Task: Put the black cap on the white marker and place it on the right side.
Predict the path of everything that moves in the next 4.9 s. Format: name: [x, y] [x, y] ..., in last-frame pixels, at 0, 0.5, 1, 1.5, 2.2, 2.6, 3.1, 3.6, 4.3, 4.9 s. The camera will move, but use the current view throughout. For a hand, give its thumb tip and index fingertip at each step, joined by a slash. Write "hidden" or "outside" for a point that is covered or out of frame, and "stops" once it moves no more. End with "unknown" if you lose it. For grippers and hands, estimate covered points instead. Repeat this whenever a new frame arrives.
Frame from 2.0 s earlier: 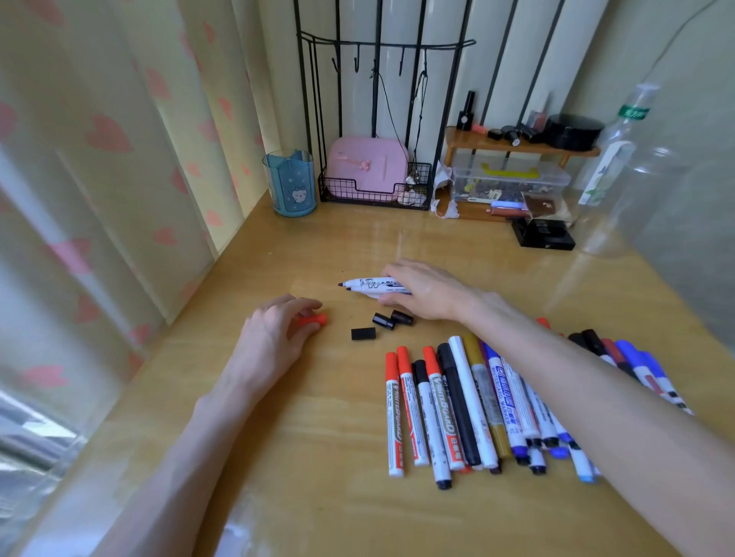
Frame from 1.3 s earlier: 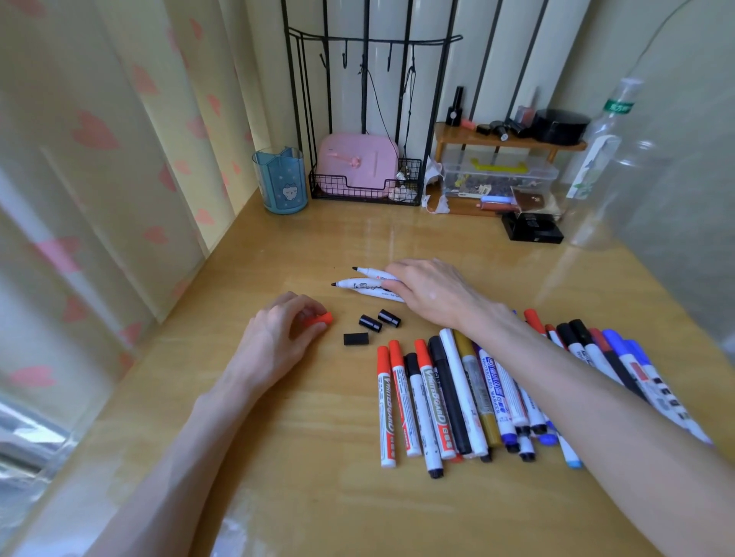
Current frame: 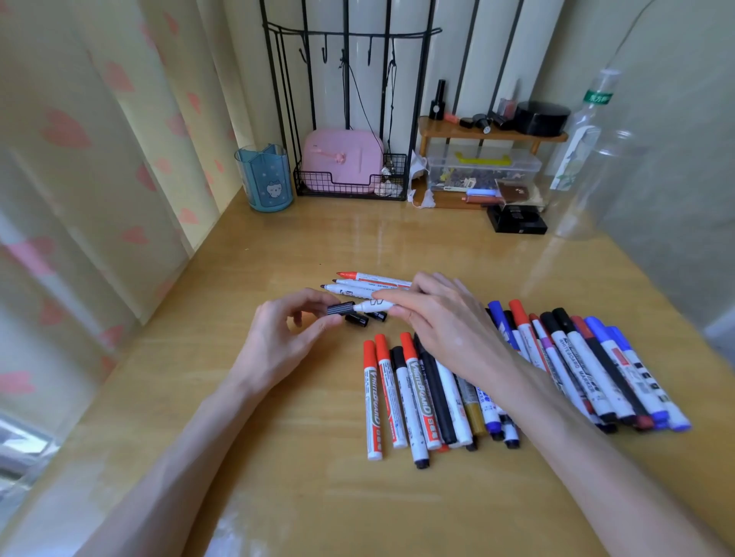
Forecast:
white marker with black tip: [385, 304] [392, 316] [417, 304] [421, 302] [404, 312] [406, 311] [367, 363] [358, 406] stops
white marker with black tip: [358, 292] [358, 292] [358, 292] [358, 292] [358, 292] [358, 292] [358, 292] [358, 292] [350, 295] [373, 285]
black marker cap: [340, 308] [357, 320] [340, 329] [334, 327] [334, 327] [334, 327] [334, 327] [334, 327] [283, 305] [294, 285]
glossy black marker cap: [357, 318] [357, 318] [357, 318] [359, 312] [366, 315] [370, 314] [356, 311] [357, 342] stops
left hand: [338, 316]/[335, 307] [355, 324]/[358, 315] [345, 332]/[341, 317] [356, 321]/[354, 309] [363, 319]/[368, 307] [369, 315]/[376, 303] [323, 301]/[328, 291] [282, 311]/[265, 293] [303, 312]/[301, 287] [287, 291]/[296, 277]
right hand: [395, 308]/[378, 293] [399, 319]/[391, 308] [425, 309]/[418, 298] [427, 307]/[420, 295] [415, 313]/[406, 303] [418, 314]/[407, 302] [356, 341]/[356, 312] [355, 325]/[359, 319] [370, 297]/[379, 288] [393, 288]/[394, 278]

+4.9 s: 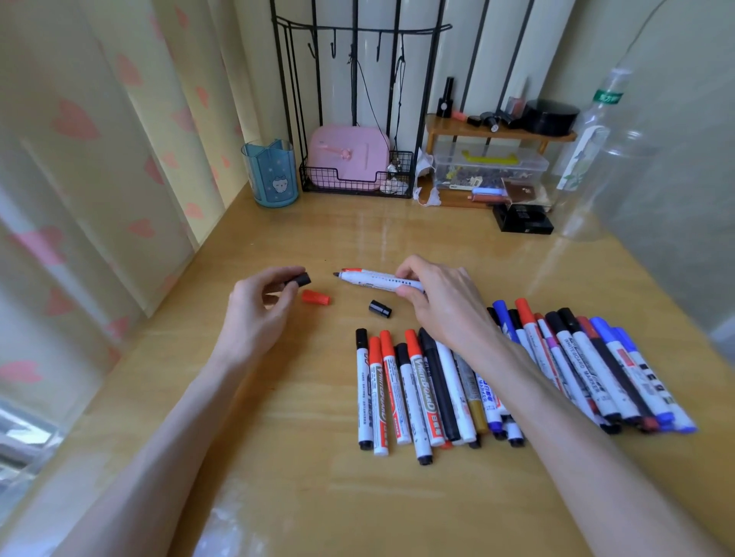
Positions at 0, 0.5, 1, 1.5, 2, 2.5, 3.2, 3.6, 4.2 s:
white marker with black tip: [380, 280] [395, 294] [398, 310] [411, 309] [369, 380] [371, 387] [362, 388] stops
white whiteboard marker with black tip: [381, 284] [381, 284] [381, 284] [381, 284] [381, 284] [381, 284] [389, 284] [387, 274] [418, 285]
black marker cap: [300, 280] [338, 295] [354, 309] [361, 307] [381, 323] [377, 331] [370, 336] stops
glossy black marker cap: [380, 308] [380, 308] [380, 308] [380, 308] [380, 308] [380, 308] [380, 308] [363, 298] [355, 296]
left hand: [292, 286]/[302, 272] [331, 300]/[338, 286] [350, 308]/[355, 308] [364, 312]/[367, 306] [383, 329]/[377, 311] [382, 328]/[377, 316] [377, 318]/[387, 295] [366, 302]/[366, 298] [362, 306]/[359, 294]
right hand: [398, 285]/[399, 275] [422, 301]/[416, 289] [419, 319]/[405, 298] [420, 316]/[413, 299] [399, 320]/[421, 347] [408, 319]/[417, 332] [403, 289]/[399, 273] [403, 283]/[409, 277] [466, 289]/[439, 275]

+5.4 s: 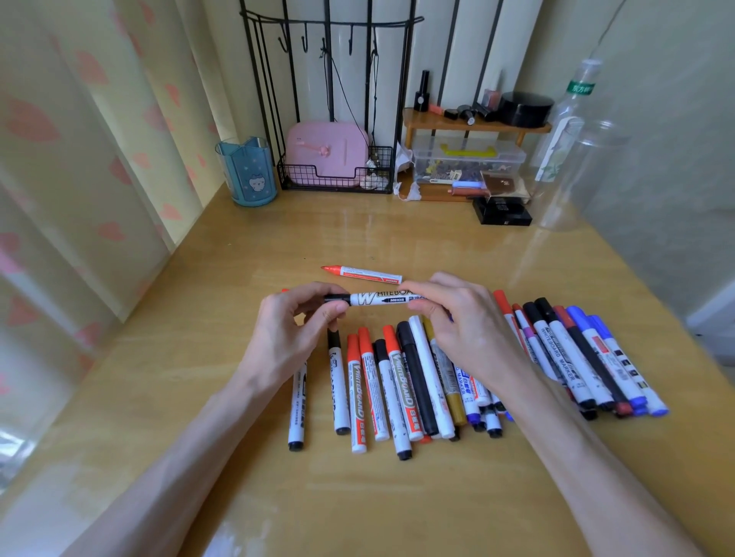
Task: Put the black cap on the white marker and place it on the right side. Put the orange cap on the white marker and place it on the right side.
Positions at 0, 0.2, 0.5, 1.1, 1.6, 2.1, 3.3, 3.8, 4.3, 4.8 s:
white whiteboard marker with black tip: [386, 297] [386, 296] [383, 299] [366, 326] [380, 389] [361, 397] stops
white marker with orange tip: [363, 274] [363, 274] [363, 274] [363, 274] [363, 274] [363, 274] [394, 292] [399, 291] [396, 297] [388, 307]
glossy black marker cap: [338, 299] [338, 297] [336, 300] [342, 282] [369, 331] [351, 341] stops
orange marker cap: [288, 294] [288, 294] [288, 294] [288, 294] [288, 294] [296, 294] [327, 296] [323, 281] [348, 299] [345, 309]
left hand: [345, 303]/[346, 297] [343, 299]/[346, 293] [343, 301]/[344, 291] [345, 293]/[344, 267] [368, 332]/[370, 317] [288, 301]/[295, 288] [331, 303]/[336, 293] [331, 286]/[328, 286] [343, 308]/[344, 297] [346, 310]/[352, 300]
right hand: [426, 299]/[409, 286] [427, 301]/[408, 285] [427, 303]/[405, 287] [364, 336]/[394, 349] [377, 333]/[396, 349] [380, 292]/[380, 259] [441, 301]/[422, 290] [440, 302]/[427, 289] [434, 303]/[420, 294] [437, 312]/[409, 299]

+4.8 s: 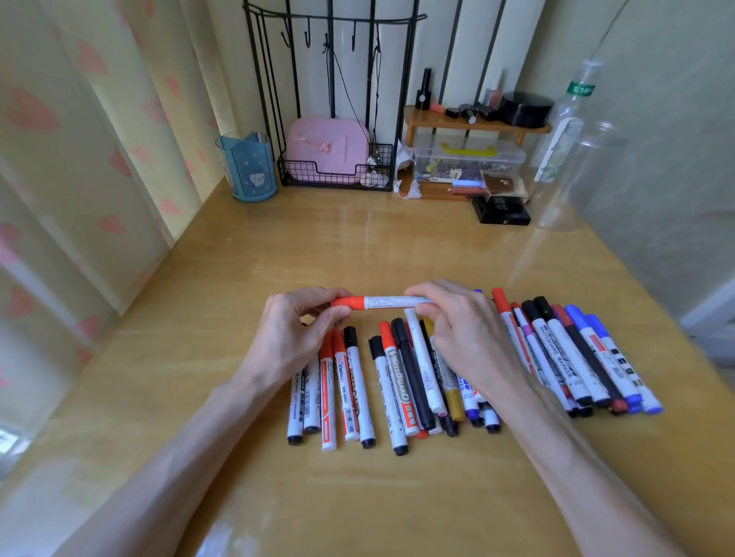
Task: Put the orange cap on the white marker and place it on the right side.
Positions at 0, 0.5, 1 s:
white marker with orange tip: [390, 302] [383, 325] hidden
left hand: [347, 306]/[353, 296] [347, 301]/[358, 280] [335, 326]/[341, 303]
right hand: [437, 309]/[409, 296] [374, 330]/[399, 336] [358, 367]/[398, 393]

